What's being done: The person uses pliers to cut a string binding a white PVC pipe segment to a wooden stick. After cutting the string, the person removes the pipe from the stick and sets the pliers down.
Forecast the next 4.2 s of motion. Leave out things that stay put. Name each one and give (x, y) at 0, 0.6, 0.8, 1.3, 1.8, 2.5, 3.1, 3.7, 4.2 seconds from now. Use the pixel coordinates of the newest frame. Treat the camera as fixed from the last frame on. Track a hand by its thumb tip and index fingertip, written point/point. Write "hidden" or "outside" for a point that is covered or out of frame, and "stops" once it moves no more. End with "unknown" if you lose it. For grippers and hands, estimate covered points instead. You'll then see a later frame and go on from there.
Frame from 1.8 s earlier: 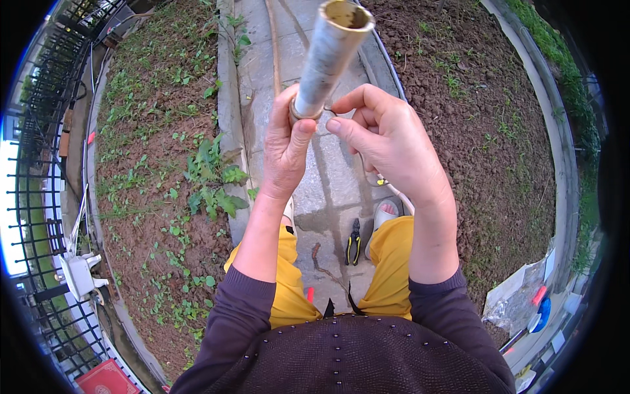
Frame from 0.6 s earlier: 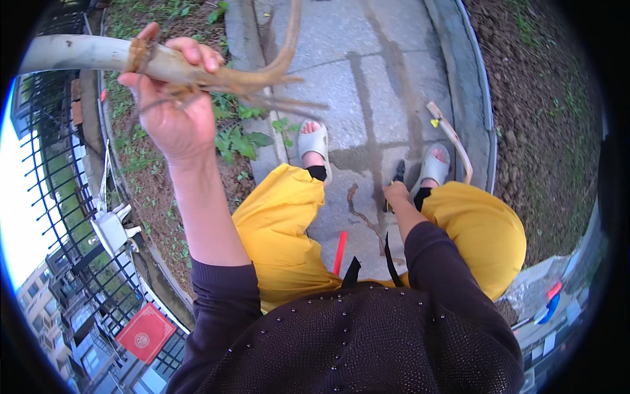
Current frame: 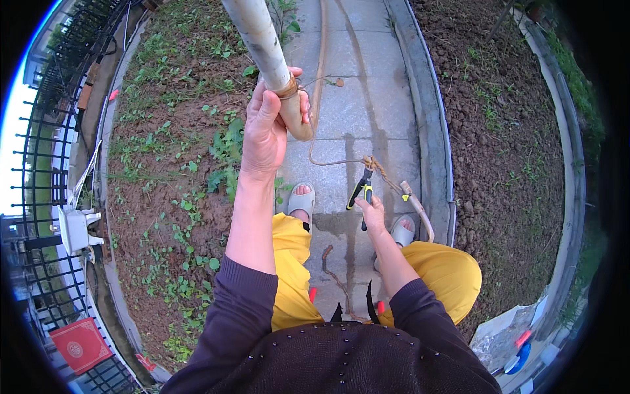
white PVC pipe joined to tan hose: (266, 49) (290, 49) (300, 49) (321, 55) (330, 56) (350, 53) (427, 93) (378, 66) (384, 70)
black and yellow pliers: (363, 188) (370, 141) (371, 143) (365, 174) (374, 179) (360, 191) (382, 222) (401, 203) (403, 199)
thin brown binding string: (330, 163) (327, 184) (326, 176) (327, 181) (331, 185) (322, 186) (334, 219) (344, 191) (348, 190)
left hand: (265, 92)/(296, 73) (274, 97)/(314, 79) (286, 96)/(325, 80) (296, 102)/(325, 88) (311, 116)/(332, 88) (334, 102)/(335, 83) (383, 136)/(382, 108) (344, 115)/(358, 90) (347, 120)/(357, 91)
right hand: (357, 201)/(359, 200) (401, 199)/(384, 190) (387, 198)/(367, 185) (384, 227)/(353, 205) (382, 222)/(375, 222) (351, 237)/(333, 203) (354, 256)/(372, 232) (396, 248)/(377, 203) (396, 244)/(383, 212)

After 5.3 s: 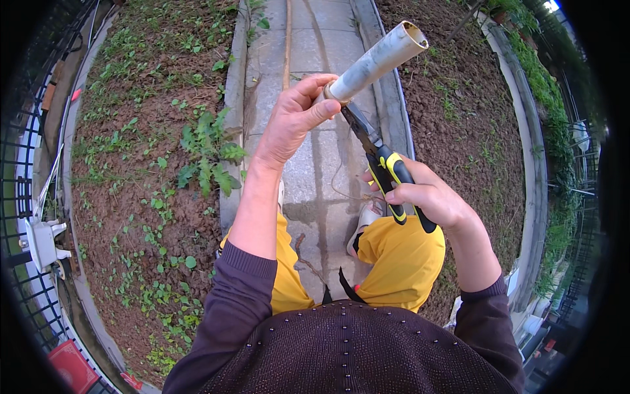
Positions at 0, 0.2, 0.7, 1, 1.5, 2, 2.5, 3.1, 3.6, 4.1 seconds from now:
white PVC pipe joined to tan hose: (372, 65) (373, 68) (379, 73) (378, 71) (385, 66) (384, 72) (376, 68) (349, 51) (380, 58) (344, 45)
black and yellow pliers: (382, 160) (386, 157) (388, 156) (390, 151) (390, 155) (385, 159) (380, 147) (376, 95) (404, 130) (438, 184)
thin brown binding string: (340, 165) (335, 162) (340, 160) (340, 160) (347, 164) (340, 163) (342, 151) (338, 81) (356, 94) (352, 107)
left hand: (340, 104)/(341, 81) (341, 106)/(342, 83) (348, 108)/(348, 85) (349, 104)/(346, 85) (351, 104)/(350, 80) (347, 104)/(345, 84) (349, 99)/(345, 85) (342, 74)/(339, 77) (354, 89)/(352, 77) (320, 85)/(325, 69)
right hand: (388, 196)/(373, 176) (392, 193)/(377, 170) (380, 183)/(383, 172) (386, 174)/(389, 158) (385, 185)/(375, 164) (376, 184)/(375, 174) (384, 166)/(389, 151) (392, 109)/(395, 91) (416, 152)/(413, 116) (428, 220)/(419, 164)

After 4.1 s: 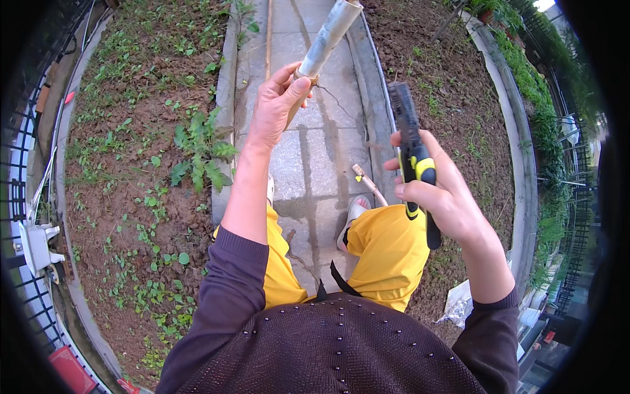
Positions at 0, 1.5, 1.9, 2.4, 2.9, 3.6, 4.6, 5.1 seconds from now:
white PVC pipe joined to tan hose: (325, 42) (240, 59) (246, 61) (232, 65) (284, 64) (361, 87) (384, 88) (393, 90)
black and yellow pliers: (413, 158) (326, 140) (331, 140) (319, 144) (326, 160) (363, 164) (386, 121) (393, 130)
thin brown binding string: (333, 98) (317, 196) (320, 192) (324, 176) (314, 192) (350, 209) (360, 106) (361, 109)
left hand: (304, 78)/(308, 65) (242, 103)/(275, 85) (249, 105)/(282, 89) (246, 104)/(284, 89) (265, 106)/(295, 96) (325, 112)/(337, 103) (364, 110)/(353, 101) (359, 117)/(353, 96)
right hand: (406, 190)/(395, 143) (345, 171)/(303, 153) (352, 171)/(307, 159) (346, 171)/(292, 165) (328, 183)/(315, 182) (352, 184)/(357, 182) (402, 133)/(400, 123) (401, 144)/(402, 129)

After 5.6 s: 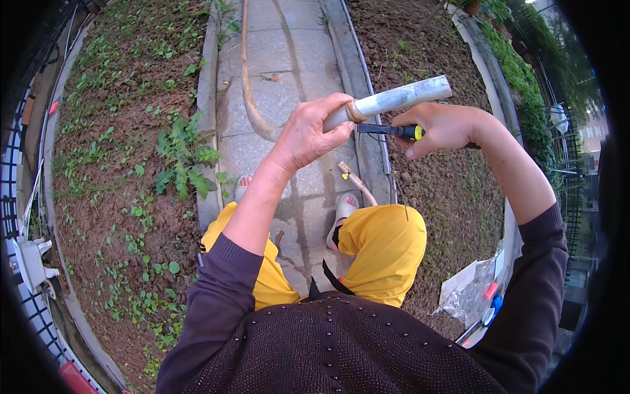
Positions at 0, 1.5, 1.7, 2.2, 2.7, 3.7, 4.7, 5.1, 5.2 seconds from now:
white PVC pipe joined to tan hose: (394, 99) (312, 35) (324, 44) (317, 39) (309, 30) (346, 51) (355, 63) (345, 64) (338, 64)
black and yellow pliers: (404, 132) (398, 163) (432, 129) (348, 181) (341, 190) (358, 129) (368, 134) (362, 118) (356, 113)
thin brown binding string: (356, 118) (327, 83) (314, 89) (329, 87) (329, 81) (320, 86) (325, 91) (324, 89) (319, 89)
left hand: (350, 126)/(351, 105) (294, 84)/(295, 68) (304, 92)/(304, 73) (296, 86)/(300, 71) (292, 83)/(293, 66) (316, 96)/(312, 77) (323, 103)/(315, 84) (321, 97)/(312, 85) (318, 95)/(309, 85)
right hand: (412, 157)/(410, 143) (381, 165)/(383, 131) (418, 125)/(417, 98) (342, 186)/(324, 177) (328, 205)/(317, 190) (355, 148)/(364, 129) (361, 159)/(368, 145) (369, 138)/(373, 122) (370, 131)/(373, 116)

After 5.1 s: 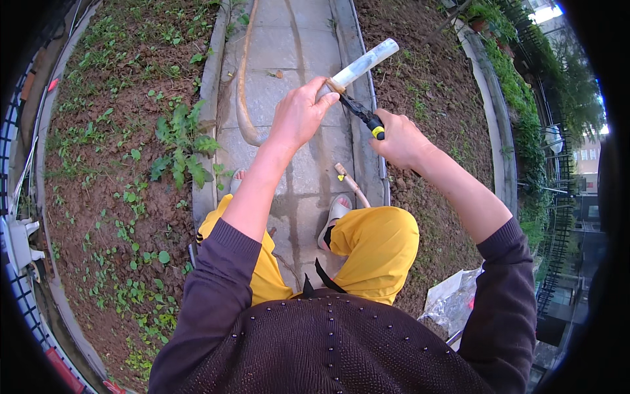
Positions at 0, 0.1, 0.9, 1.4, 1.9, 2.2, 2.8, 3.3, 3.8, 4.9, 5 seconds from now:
white PVC pipe joined to tan hose: (360, 67) (352, 67) (338, 69) (331, 49) (321, 51) (320, 53) (325, 59) (340, 72) (356, 81) (342, 62) (343, 64)
black and yellow pliers: (370, 120) (364, 116) (348, 129) (356, 179) (346, 156) (343, 150) (341, 154) (350, 157) (361, 135) (371, 214) (364, 211)
thin brown binding string: (338, 89) (332, 88) (325, 82) (358, 90) (352, 146) (338, 155) (316, 161) (329, 168) (332, 150) (344, 133) (344, 135)
left hand: (334, 96)/(326, 84) (331, 94)/(322, 84) (325, 90)/(320, 82) (315, 81)/(316, 71) (302, 90)/(310, 82) (295, 86)/(306, 87) (279, 75)/(305, 99) (290, 77)/(308, 109) (325, 84)/(318, 105) (300, 67)/(323, 97) (299, 68)/(322, 98)
right hand: (375, 140)/(380, 126) (377, 134)/(379, 119) (343, 143)/(348, 127) (353, 194)/(333, 173) (356, 177)/(312, 171) (353, 173)/(312, 166) (353, 174)/(316, 176) (343, 170)/(346, 178) (364, 152)/(369, 144) (373, 240)/(346, 220) (366, 236)/(341, 219)

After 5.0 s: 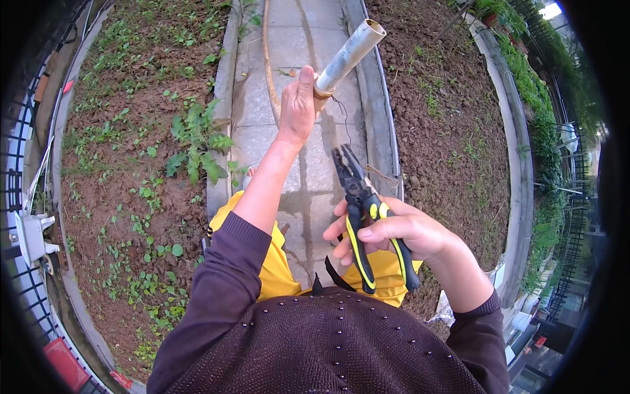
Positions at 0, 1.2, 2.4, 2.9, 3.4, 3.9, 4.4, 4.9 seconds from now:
white PVC pipe joined to tan hose: (345, 60) (295, 68) (317, 77) (348, 88) (363, 85) (375, 120) (376, 105) (386, 118)
black and yellow pliers: (363, 205) (339, 170) (326, 158) (337, 168) (343, 167) (345, 179) (357, 176) (377, 171)
thin brown binding string: (348, 130) (303, 155) (307, 151) (321, 153) (332, 145) (328, 128) (334, 127) (351, 128)
left hand: (300, 65)/(326, 94) (271, 76)/(290, 99) (272, 69)/(301, 104) (294, 74)/(313, 116) (302, 81)/(311, 114) (311, 93)/(313, 121) (320, 93)/(319, 123) (339, 107)/(328, 124)
right hand: (364, 229)/(342, 212) (348, 206)/(325, 184) (341, 170)/(309, 177) (343, 173)/(326, 183) (351, 165)/(330, 179) (351, 186)/(333, 196) (349, 178)/(344, 188) (365, 178)/(371, 177)

